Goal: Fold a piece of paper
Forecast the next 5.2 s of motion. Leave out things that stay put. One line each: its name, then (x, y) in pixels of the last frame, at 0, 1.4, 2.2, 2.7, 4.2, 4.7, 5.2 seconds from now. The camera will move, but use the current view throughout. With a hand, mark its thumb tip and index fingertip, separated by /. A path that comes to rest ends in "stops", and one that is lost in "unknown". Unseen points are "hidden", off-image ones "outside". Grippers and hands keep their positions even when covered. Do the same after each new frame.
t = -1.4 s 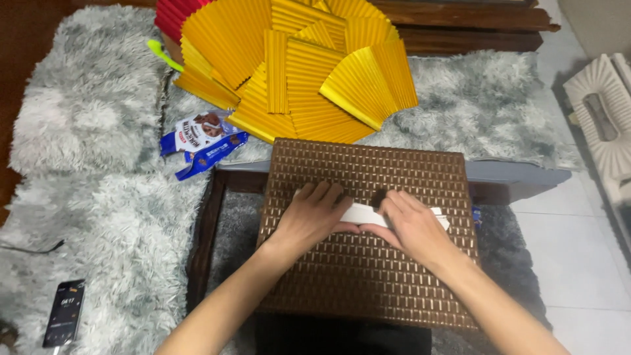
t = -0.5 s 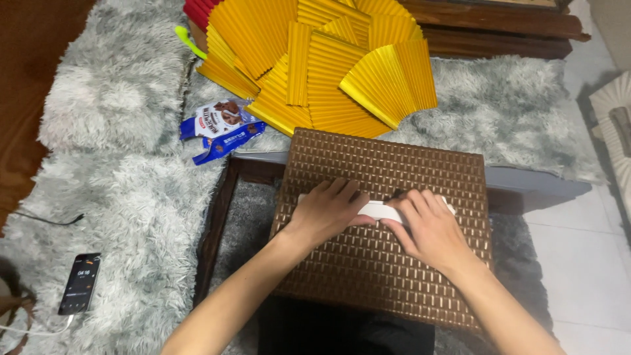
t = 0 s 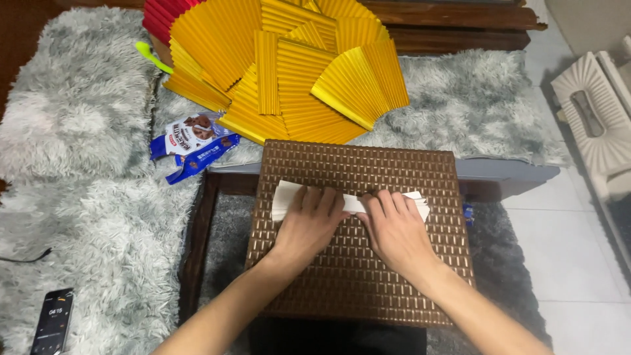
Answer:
pleated gold paper sheet with white back: (351, 203) (343, 204) (350, 210) (362, 218) (370, 189) (366, 183) (365, 188)
left hand: (346, 211)/(336, 198) (318, 196)/(322, 186) (325, 203)/(329, 193) (335, 201)/(339, 194) (345, 215)/(356, 194) (335, 216)/(342, 215) (339, 230)/(341, 228)
right hand: (360, 216)/(367, 204) (403, 194)/(394, 173) (416, 194)/(402, 174) (377, 208)/(366, 196) (378, 222)/(369, 194) (378, 221)/(374, 218) (376, 234)/(375, 232)

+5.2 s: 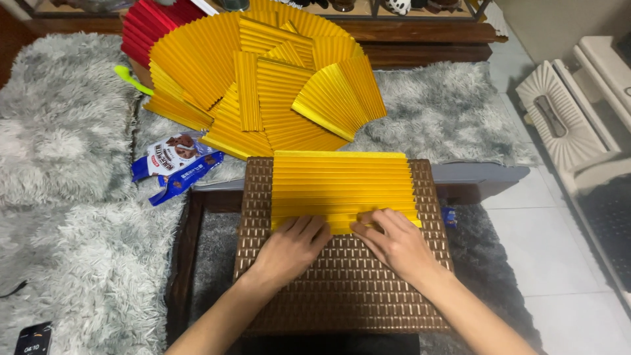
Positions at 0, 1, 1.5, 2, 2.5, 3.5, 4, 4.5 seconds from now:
pleated gold paper sheet with white back: (342, 190) (336, 186) (333, 188) stops
left hand: (320, 233)/(322, 231) (338, 228)/(331, 229) (346, 231)/(334, 229) (350, 219)/(343, 222) (349, 216)/(345, 215) (310, 221)/(276, 214) (283, 215)/(293, 212) (324, 260)/(313, 220)
right hand: (355, 234)/(355, 232) (349, 230)/(348, 231) (374, 226)/(374, 228) (380, 222)/(377, 224) (383, 228)/(375, 224) (376, 236)/(365, 227) (376, 239)/(363, 215) (381, 241)/(365, 215)

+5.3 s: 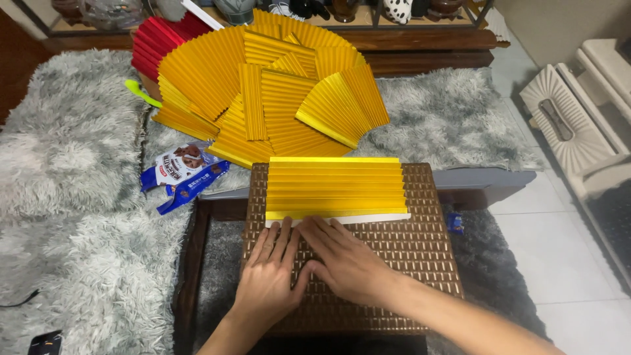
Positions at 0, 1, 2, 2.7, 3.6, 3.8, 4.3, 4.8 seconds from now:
pleated gold paper sheet with white back: (336, 190) (340, 190) (332, 192) (334, 191) (335, 188) (341, 186) (343, 185) (387, 120)
left hand: (313, 265)/(296, 227) (383, 271)/(372, 224) (302, 273)/(293, 232) (301, 267)/(285, 237) (306, 240)/(329, 214) (321, 227)/(334, 213) (351, 216)/(351, 215) (374, 234)/(389, 209)
right hand: (305, 265)/(300, 225) (398, 260)/(390, 225) (363, 272)/(359, 228) (361, 256)/(348, 229) (394, 249)/(390, 219) (403, 247)/(399, 219) (373, 202)/(360, 194) (398, 105)/(390, 129)

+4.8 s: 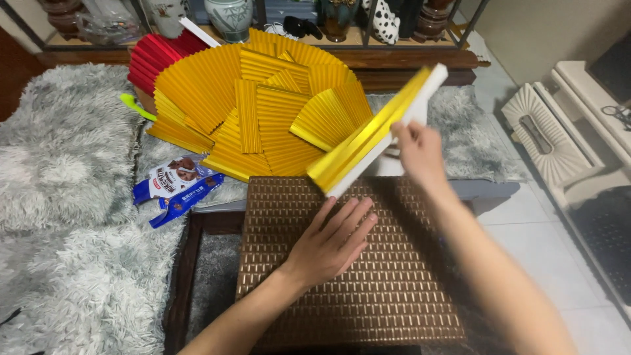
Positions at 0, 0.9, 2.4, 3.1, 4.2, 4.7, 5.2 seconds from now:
pleated gold paper sheet with white back: (377, 132) (342, 202) (334, 208) (333, 208) (332, 201) stops
left hand: (366, 239)/(379, 214) (311, 240)/(320, 236) (320, 252)/(313, 251) (315, 241)/(300, 237) (334, 259)/(325, 220) stops
right hand: (386, 118)/(379, 141) (359, 238)/(349, 232) (361, 246)/(355, 242) (358, 243)/(358, 243) (331, 263)/(325, 229) (395, 249)/(387, 223) (328, 257)/(329, 223)

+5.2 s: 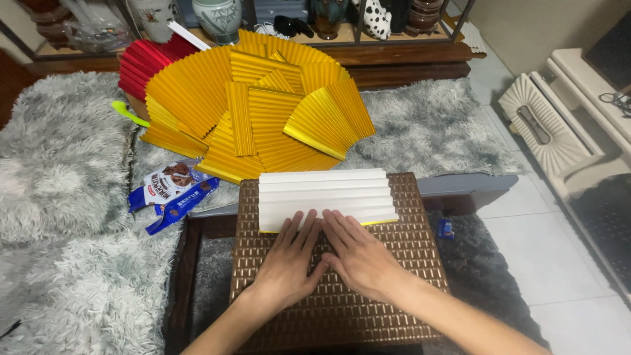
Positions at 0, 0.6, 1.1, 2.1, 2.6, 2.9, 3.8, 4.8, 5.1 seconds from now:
pleated gold paper sheet with white back: (326, 199) (327, 202) (324, 201) (327, 199) (327, 200) (328, 199) (324, 184) (349, 43) (315, 151)
left hand: (328, 260)/(318, 221) (315, 269)/(294, 221) (382, 266)/(364, 212) (315, 268)/(293, 220) (313, 249)/(298, 221) (327, 230)/(327, 220) (327, 205)/(334, 192) (336, 223)/(342, 207) (327, 219)/(323, 215)
right hand: (320, 259)/(322, 225) (378, 246)/(373, 215) (376, 246)/(369, 215) (303, 257)/(299, 224) (376, 243)/(370, 212) (376, 241)/(369, 213) (334, 194)/(328, 190) (343, 119)/(319, 113) (336, 215)/(331, 212)

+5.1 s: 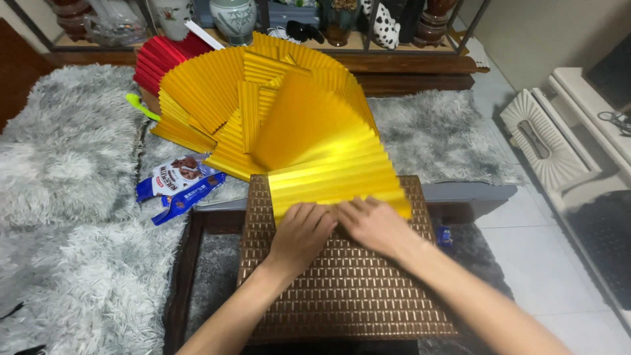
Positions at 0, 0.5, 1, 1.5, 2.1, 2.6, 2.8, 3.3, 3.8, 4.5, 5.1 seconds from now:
pleated gold paper sheet with white back: (327, 156) (339, 210) stops
left hand: (336, 223)/(333, 219) (311, 251)/(327, 242) (342, 253)/(352, 250) (357, 248)/(362, 255) (363, 248)/(361, 247) (337, 251)/(332, 253) (332, 240)/(330, 247) (322, 241)/(312, 246) (304, 248)/(299, 245) (322, 256)/(333, 234) (339, 275)/(336, 234)
right hand: (345, 219)/(340, 216) (396, 252)/(378, 240) (393, 258)/(382, 240) (394, 250)/(387, 246) (394, 241)/(393, 247) (367, 244)/(368, 244) (355, 250)/(354, 243) (352, 246)/(356, 245) (355, 244)/(358, 245) (356, 241)/(349, 241) (356, 256)/(341, 237)

